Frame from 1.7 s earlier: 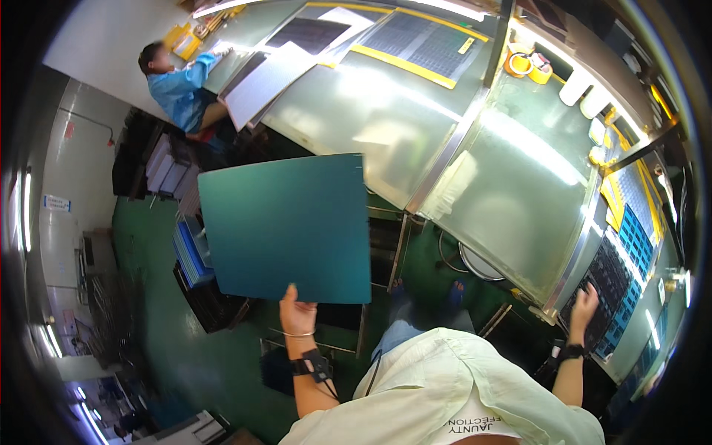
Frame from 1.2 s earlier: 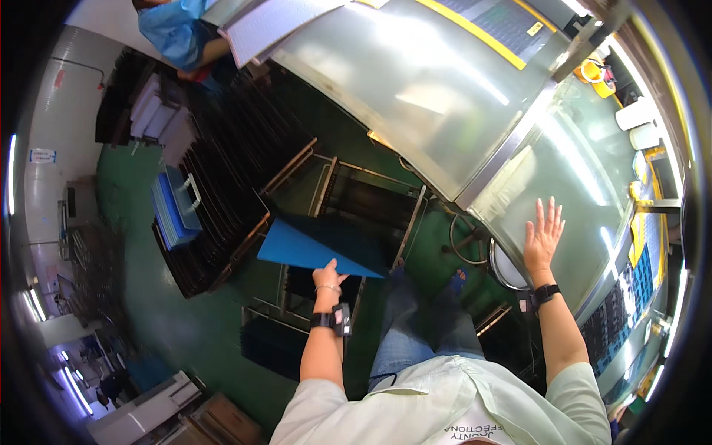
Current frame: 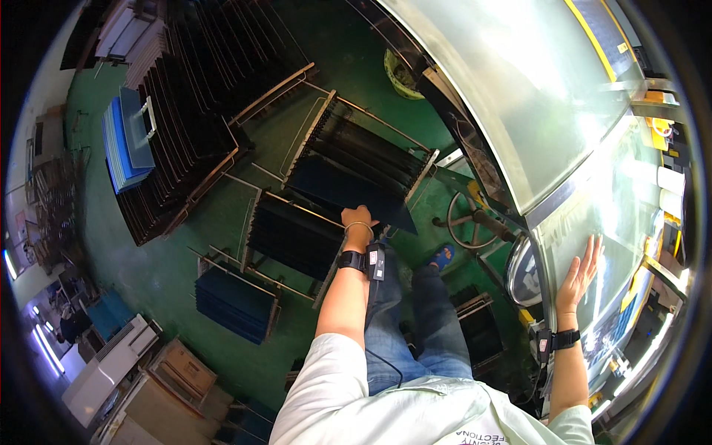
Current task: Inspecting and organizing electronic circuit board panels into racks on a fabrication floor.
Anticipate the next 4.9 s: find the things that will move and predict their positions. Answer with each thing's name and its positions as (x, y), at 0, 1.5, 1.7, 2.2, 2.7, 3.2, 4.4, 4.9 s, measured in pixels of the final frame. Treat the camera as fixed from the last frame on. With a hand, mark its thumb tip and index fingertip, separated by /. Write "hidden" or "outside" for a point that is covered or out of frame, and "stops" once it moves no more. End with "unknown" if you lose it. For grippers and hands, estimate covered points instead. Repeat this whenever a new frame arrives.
blue circuit board panel: (350, 195) (248, 307) (265, 310) (266, 300) (266, 295) (263, 286) hidden hidden
left hand: (365, 204)/(364, 207) (255, 322)/(257, 324) (263, 319)/(264, 320) (266, 308)/(271, 311) (268, 304)/(272, 306) (268, 295)/(272, 298) (281, 291)/(286, 299) (274, 279)/(289, 278)
right hand: (580, 258)/(593, 237) (583, 248)/(594, 229) (588, 240)/(599, 223) (600, 230)/(607, 213) (601, 231)/(609, 215) (601, 234)/(609, 217) (313, 221)/(319, 212) (320, 213)/(325, 206)

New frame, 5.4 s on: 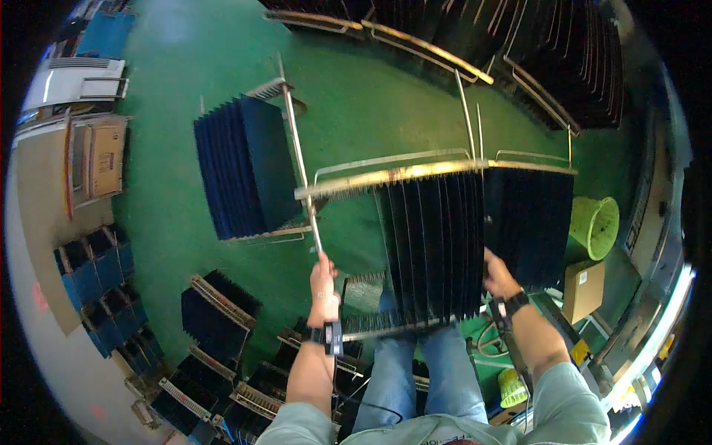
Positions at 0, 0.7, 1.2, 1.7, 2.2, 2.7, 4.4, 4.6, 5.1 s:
half-filled metal panel rack: (406, 247) (241, 415) (149, 382) (103, 289) (72, 171) (105, 27) (93, 8) hidden (77, 32)
left hand: (319, 252)/(332, 263) outside (167, 425)/(170, 423) (113, 340)/(115, 341) (67, 221)/(70, 216) (78, 72)/(83, 70) (88, 22)/(89, 21) (78, 30)/(79, 29) (76, 31)/(77, 29)
right hand: (480, 248)/(469, 247) (282, 412)/(285, 385) (120, 352)/(124, 342) (84, 245)/(94, 240) (68, 135)/(76, 133) (103, 14)/(111, 15) unknown

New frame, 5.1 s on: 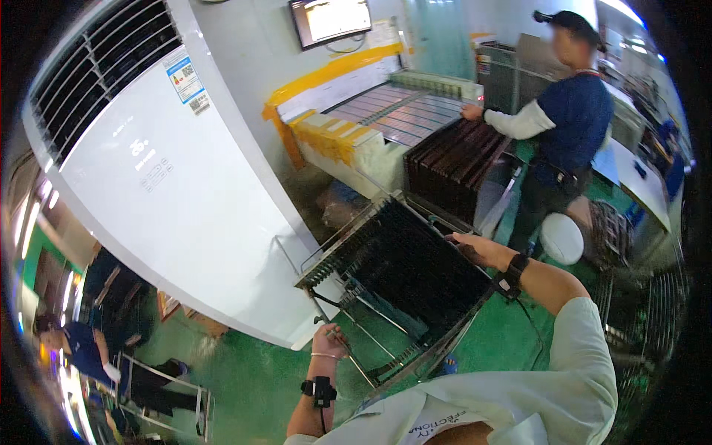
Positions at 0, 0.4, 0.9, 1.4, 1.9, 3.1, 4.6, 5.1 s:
half-filled metal panel rack: (398, 287) (400, 270) (394, 268) (394, 268) (394, 268) hidden hidden hidden
left hand: (331, 322)/(332, 328) (350, 307)/(353, 313) (341, 316)/(350, 320) outside outside unknown
right hand: (457, 234)/(450, 240) (444, 210)/(437, 220) (515, 238)/(506, 238) (497, 387)/(499, 383) (371, 407)/(374, 404) outside (116, 345)/(119, 346) (125, 325)/(127, 326)

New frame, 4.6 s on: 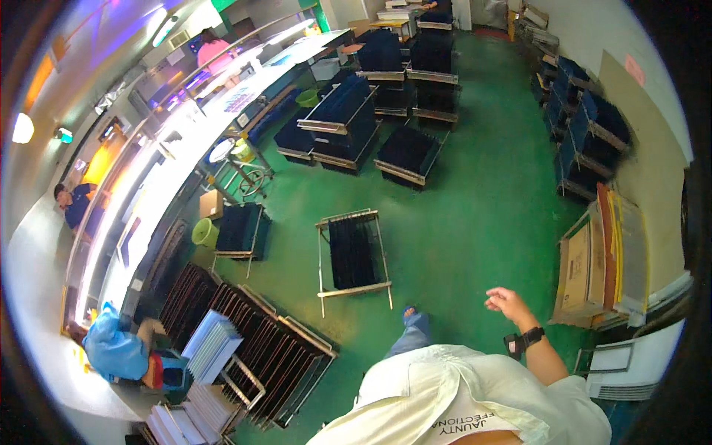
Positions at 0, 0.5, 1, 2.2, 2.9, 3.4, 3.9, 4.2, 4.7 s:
metal rack full of blue panels: (409, 155) (409, 155) (409, 155) (409, 155) (416, 165) (415, 161) (420, 135) (402, 120) (356, 154)
left hand: (330, 416)/(332, 419) (331, 248)/(331, 249) (358, 296)/(359, 299) (392, 133)/(381, 138) (389, 148)/(388, 159) (389, 147)/(393, 155) (378, 122)/(383, 129) (362, 123)/(367, 126) (347, 190)/(347, 191)
right hand: (493, 299)/(489, 297) (503, 244)/(501, 247) (463, 144)/(462, 148) (451, 127)/(451, 130) (446, 177)/(444, 180) (442, 172)/(439, 172) (455, 152)/(453, 152) (445, 131)/(441, 133) (376, 120)/(370, 126)

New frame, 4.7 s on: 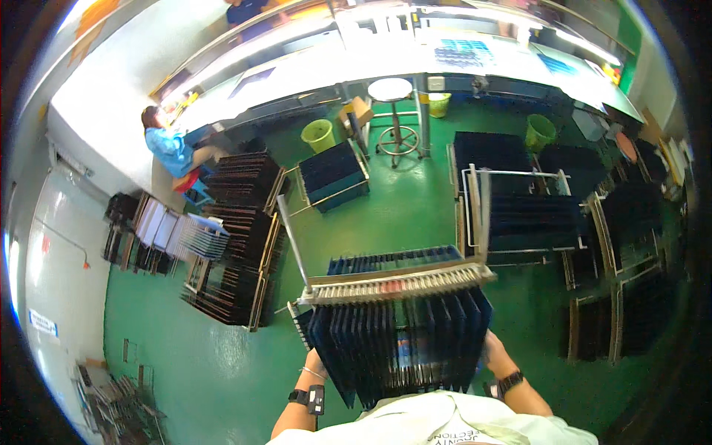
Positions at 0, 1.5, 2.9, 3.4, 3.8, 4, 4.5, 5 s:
metal rack full of blue panels: (398, 328) (318, 232) (336, 230) (337, 235) (334, 225) stops
left hand: (330, 338)/(338, 334) (286, 274)/(294, 270) (339, 265)/(343, 260) (329, 266)/(337, 262) (325, 272)/(334, 281) (357, 263)/(363, 263) (326, 236)/(332, 244) (302, 182)/(306, 190)
right hand: (480, 333)/(473, 320) (344, 177)/(344, 189) (324, 197)/(330, 203) (330, 202)/(337, 206) (341, 169)/(347, 176) (371, 143)/(375, 149) (403, 116)/(405, 121) (432, 101)/(431, 105)

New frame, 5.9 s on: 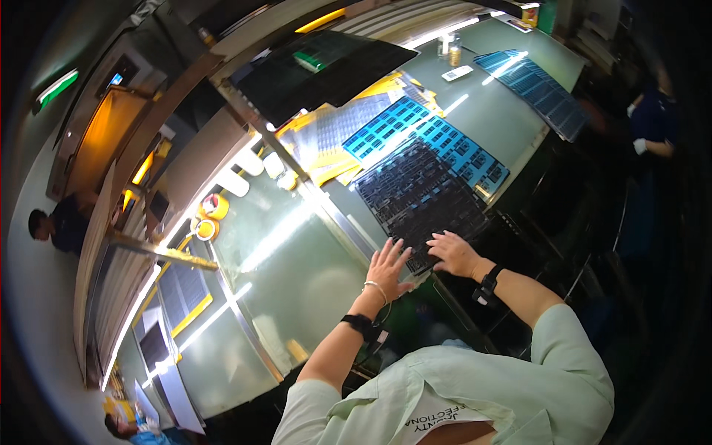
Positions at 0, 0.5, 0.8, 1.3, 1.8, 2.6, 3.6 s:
black patterned circuit film: (421, 202) (422, 199) (423, 181) (416, 179) (417, 177) (408, 192) (390, 173)
left hand: (410, 286)/(409, 251) (413, 267)/(417, 261) (408, 209)/(405, 212) (403, 200)/(404, 202) (404, 192)/(411, 199) (409, 183)/(408, 188) (290, 193)/(296, 183)
right hand: (439, 267)/(433, 252) (438, 257)/(436, 254) (437, 207)/(437, 204) (432, 195)/(424, 187) (426, 188)/(426, 186) (425, 191)/(425, 181) (478, 178)/(478, 175)

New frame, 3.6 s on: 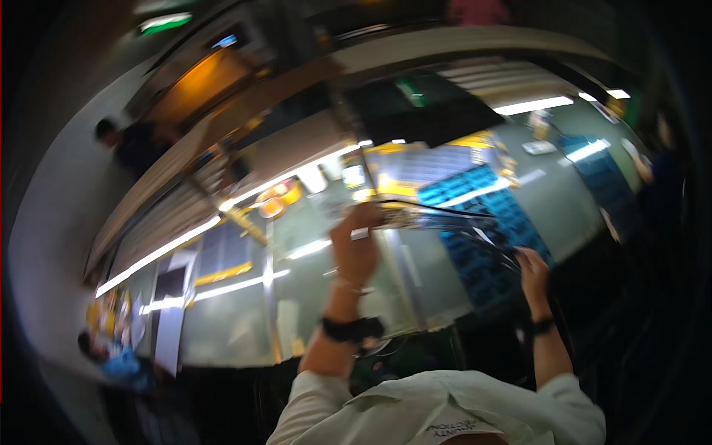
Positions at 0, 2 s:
black patterned circuit film: (451, 228) (278, 383)
left hand: (369, 219)/(377, 213) (256, 380)/(253, 375)
right hand: (521, 257)/(522, 255) (264, 366)/(270, 363)

